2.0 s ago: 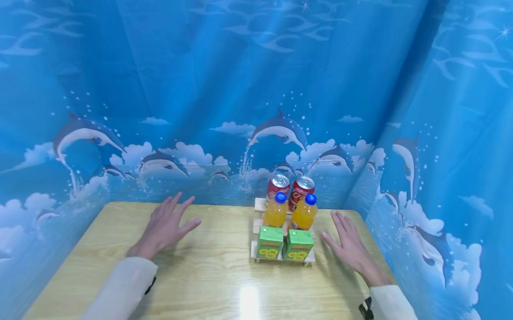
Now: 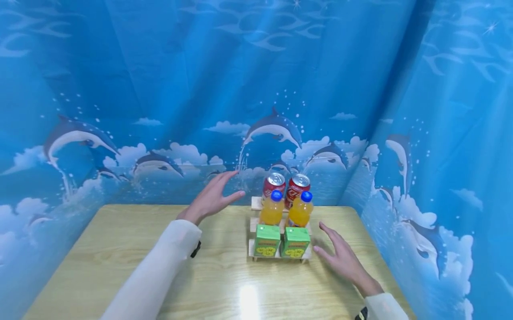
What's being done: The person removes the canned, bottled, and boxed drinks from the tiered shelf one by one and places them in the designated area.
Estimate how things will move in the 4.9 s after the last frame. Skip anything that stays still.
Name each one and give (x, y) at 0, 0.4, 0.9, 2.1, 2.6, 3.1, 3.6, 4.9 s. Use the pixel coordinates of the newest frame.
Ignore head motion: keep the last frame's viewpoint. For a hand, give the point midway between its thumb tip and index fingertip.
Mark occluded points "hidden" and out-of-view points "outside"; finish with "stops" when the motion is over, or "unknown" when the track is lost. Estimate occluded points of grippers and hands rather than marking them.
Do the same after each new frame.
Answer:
left hand: (241, 182) (248, 178) (255, 174) (265, 172) (272, 175) (274, 177) (276, 178) (267, 175)
right hand: (317, 235) (312, 237) (310, 239) (306, 247) stops

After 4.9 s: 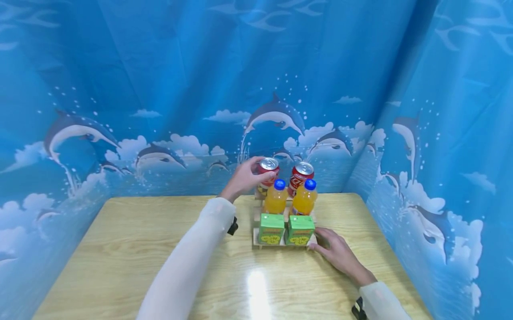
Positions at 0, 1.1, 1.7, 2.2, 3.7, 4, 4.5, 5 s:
red cola can: (268, 174) (237, 177) (215, 182) (195, 188) (153, 206) (148, 208) (145, 211) (145, 213)
left hand: (270, 166) (237, 166) (213, 171) (193, 176) (148, 193) (142, 195) (139, 199) (139, 202)

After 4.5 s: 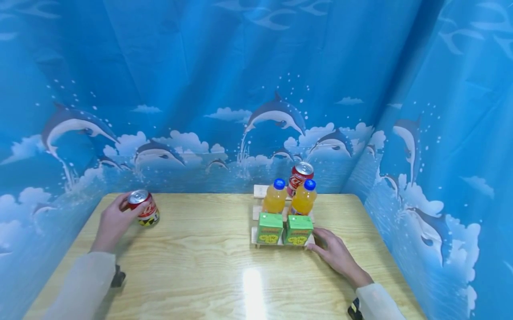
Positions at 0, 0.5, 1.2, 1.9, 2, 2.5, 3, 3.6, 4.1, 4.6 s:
left hand: (137, 196) (137, 198) (136, 200) (140, 191) (142, 187) (157, 178) (173, 169) (202, 158) (224, 154) (242, 153)

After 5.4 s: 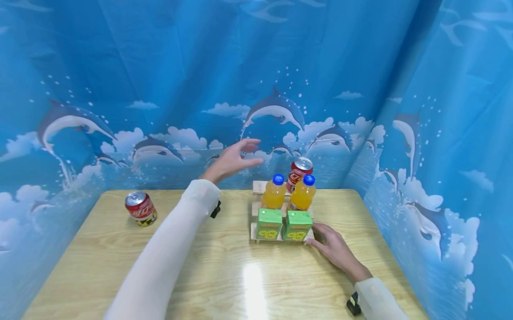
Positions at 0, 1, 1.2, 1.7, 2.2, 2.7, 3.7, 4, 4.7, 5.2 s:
red cola can: (301, 172) (301, 172) (301, 172) (301, 172) (301, 172) (300, 170) (300, 171) (299, 170) (292, 165) (275, 158)
left hand: (261, 151) (284, 155) (287, 157) (292, 161) (298, 163) (302, 165) (304, 167) (303, 166) (295, 157) (277, 150)

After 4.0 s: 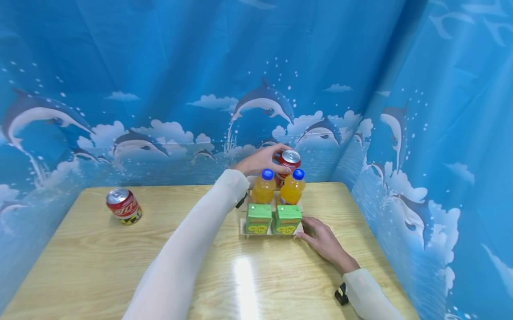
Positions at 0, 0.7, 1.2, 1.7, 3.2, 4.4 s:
red cola can: (289, 164) (281, 160) (264, 152) (246, 153) (189, 169) (165, 187)
left hand: (292, 161) (285, 152) (266, 144) (248, 144) (187, 161) (161, 178)

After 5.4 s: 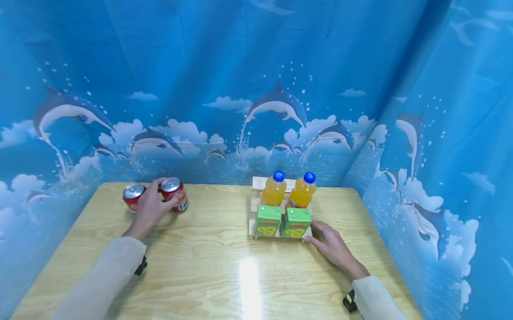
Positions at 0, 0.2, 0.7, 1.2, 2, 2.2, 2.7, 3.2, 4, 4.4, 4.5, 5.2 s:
left hand: (170, 187) (170, 189) (171, 188) (177, 183) (183, 174) (187, 171) (201, 169) (217, 167) (243, 171) (255, 174) (258, 174) (277, 181)

